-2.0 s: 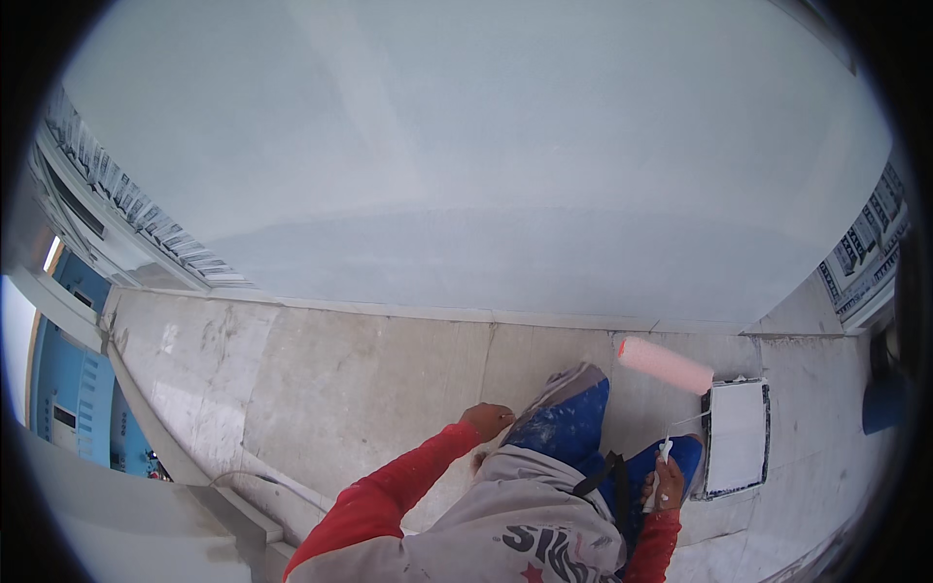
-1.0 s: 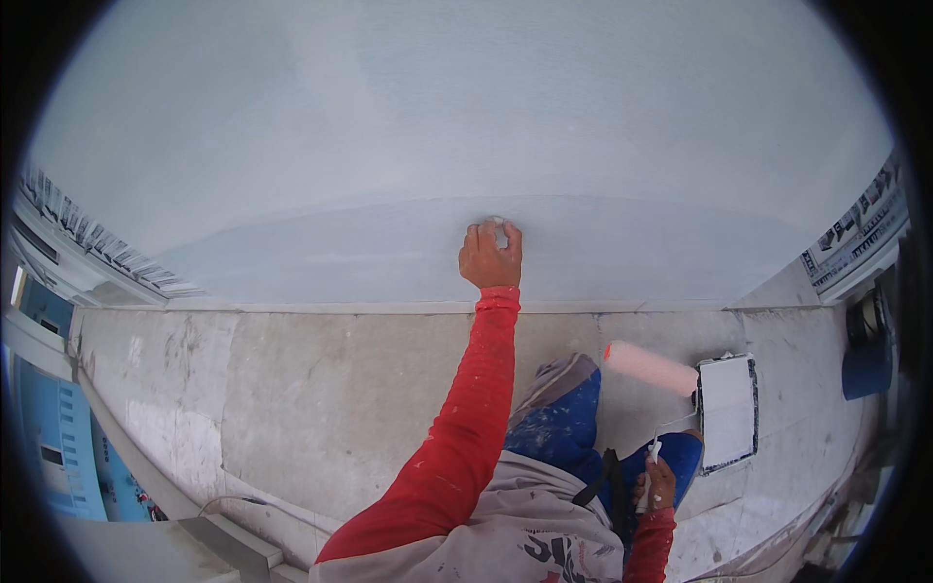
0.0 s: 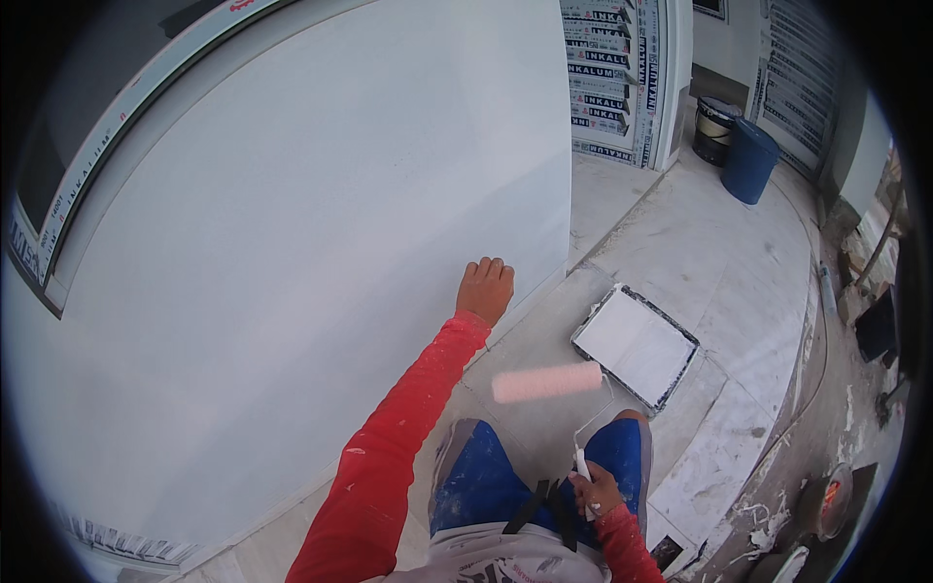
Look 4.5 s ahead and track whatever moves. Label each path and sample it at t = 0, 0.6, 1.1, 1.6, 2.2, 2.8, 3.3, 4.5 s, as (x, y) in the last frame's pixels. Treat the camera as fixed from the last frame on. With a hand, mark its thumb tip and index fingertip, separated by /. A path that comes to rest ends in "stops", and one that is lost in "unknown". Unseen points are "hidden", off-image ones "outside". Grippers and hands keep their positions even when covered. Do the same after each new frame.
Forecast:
pink paint roller: (548, 382) (572, 385) (557, 387) (560, 382) (553, 366) (566, 329) (543, 297) (535, 270)
left hand: (503, 281)/(502, 274) (521, 226)/(519, 213) (522, 235)/(523, 219) (528, 238)/(532, 224) (515, 246)/(519, 227) (480, 344)/(478, 341) (436, 557)/(433, 556) (472, 500)/(443, 514)
right hand: (571, 475)/(572, 475) (584, 481)/(584, 478) (575, 480)/(577, 478) (578, 472)/(580, 474) (580, 441)/(582, 444) (614, 395)/(612, 391) (591, 323)/(591, 328) (602, 318)/(599, 320)

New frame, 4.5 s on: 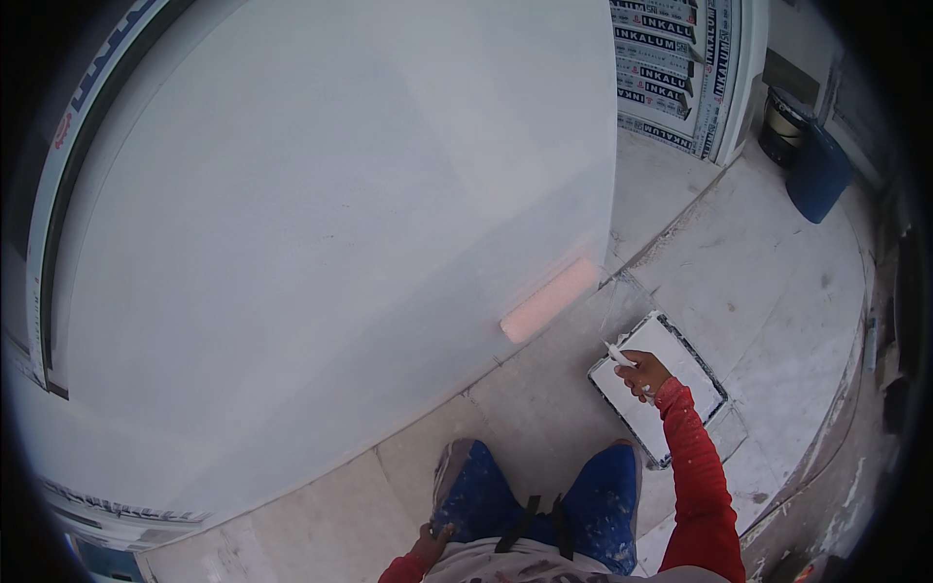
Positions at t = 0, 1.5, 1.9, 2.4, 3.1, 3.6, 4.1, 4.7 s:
pink paint roller: (550, 300) (330, 441) (260, 403) (361, 453) (531, 507) (215, 542) (168, 557) (210, 538)
left hand: (452, 525)/(428, 526) (465, 533)/(457, 513) (457, 521)/(444, 508) (437, 548)/(404, 532) outside outside outside outside
right hand: (616, 371)/(614, 369) (385, 522)/(385, 512) (345, 521)/(344, 491) (424, 529)/(424, 521) outside outside outside (222, 556)/(225, 564)

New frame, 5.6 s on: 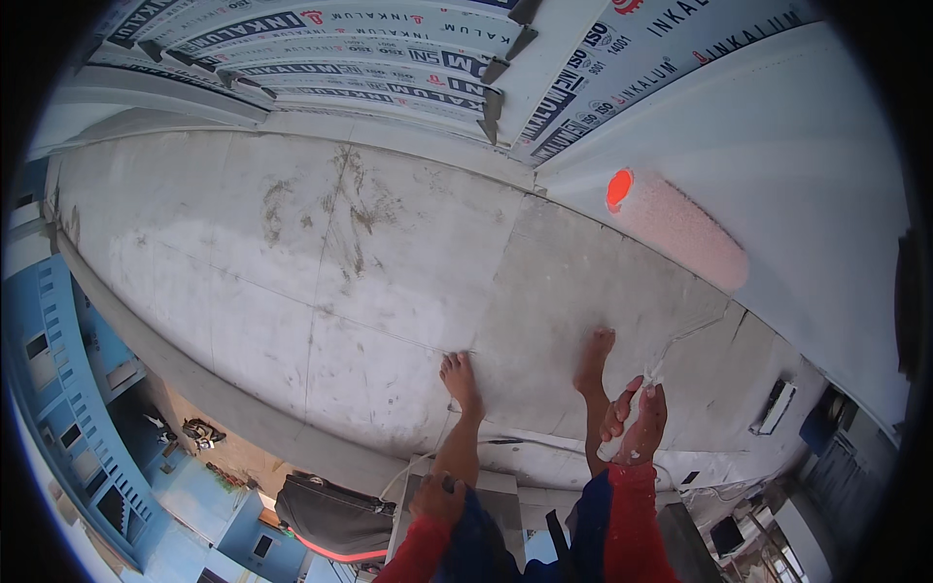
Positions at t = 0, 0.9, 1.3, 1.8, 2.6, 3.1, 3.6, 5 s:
pink paint roller: (678, 229) (597, 221) (680, 221) (600, 228) (684, 260) (695, 259) (665, 264) (639, 391)
left hand: (460, 486)/(446, 477) (459, 478)/(443, 468) (451, 468)/(435, 457) (450, 463)/(433, 452) (491, 465)/(473, 454) (482, 463)/(460, 447) (478, 459)/(458, 443) (764, 267)/(756, 262)
right hand: (653, 385)/(634, 386) (589, 310)/(578, 323) (640, 389)/(618, 393) (581, 291)/(573, 306) (655, 359)/(642, 369) (663, 367)/(652, 367) (640, 318)/(631, 328) (607, 470)/(605, 477)

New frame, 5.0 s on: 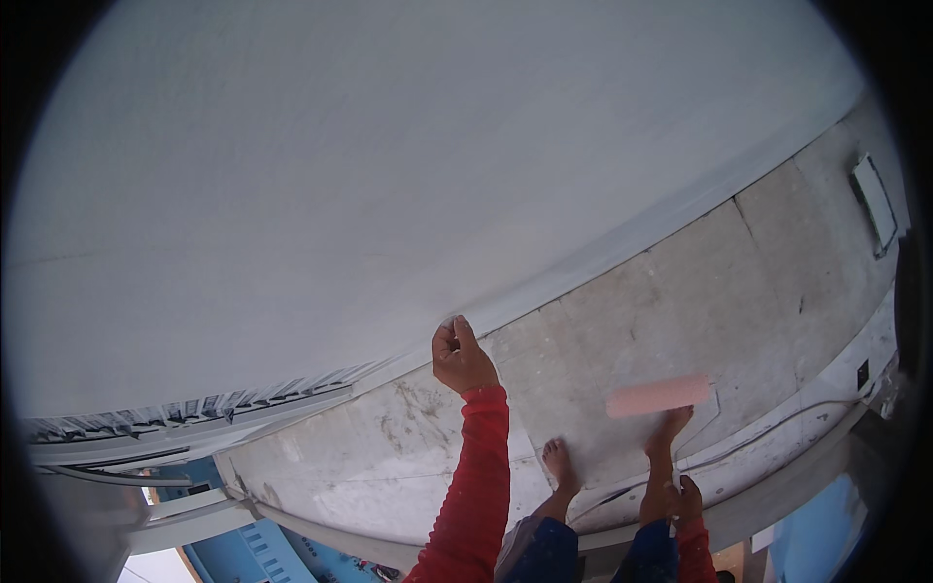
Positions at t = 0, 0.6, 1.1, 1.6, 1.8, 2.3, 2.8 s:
pink paint roller: (659, 395) (665, 402) (686, 400) (694, 401) (699, 396) (714, 380) (700, 359)
small gray-white scrap of sandpaper: (449, 324) hidden hidden (668, 436) (574, 406) (642, 372) hidden
left hand: (456, 322)/(460, 321) (435, 316)/(441, 316) (469, 376)/(479, 345) (675, 438)/(670, 432) (582, 409)/(575, 416) (647, 379)/(645, 381) (568, 477)/(557, 464)
right hand: (668, 483)/(672, 490) (658, 485)/(676, 460) (675, 483)/(677, 478) (682, 475)/(685, 485) (689, 484)/(689, 493) (710, 487)/(709, 487) (716, 465)/(713, 471)

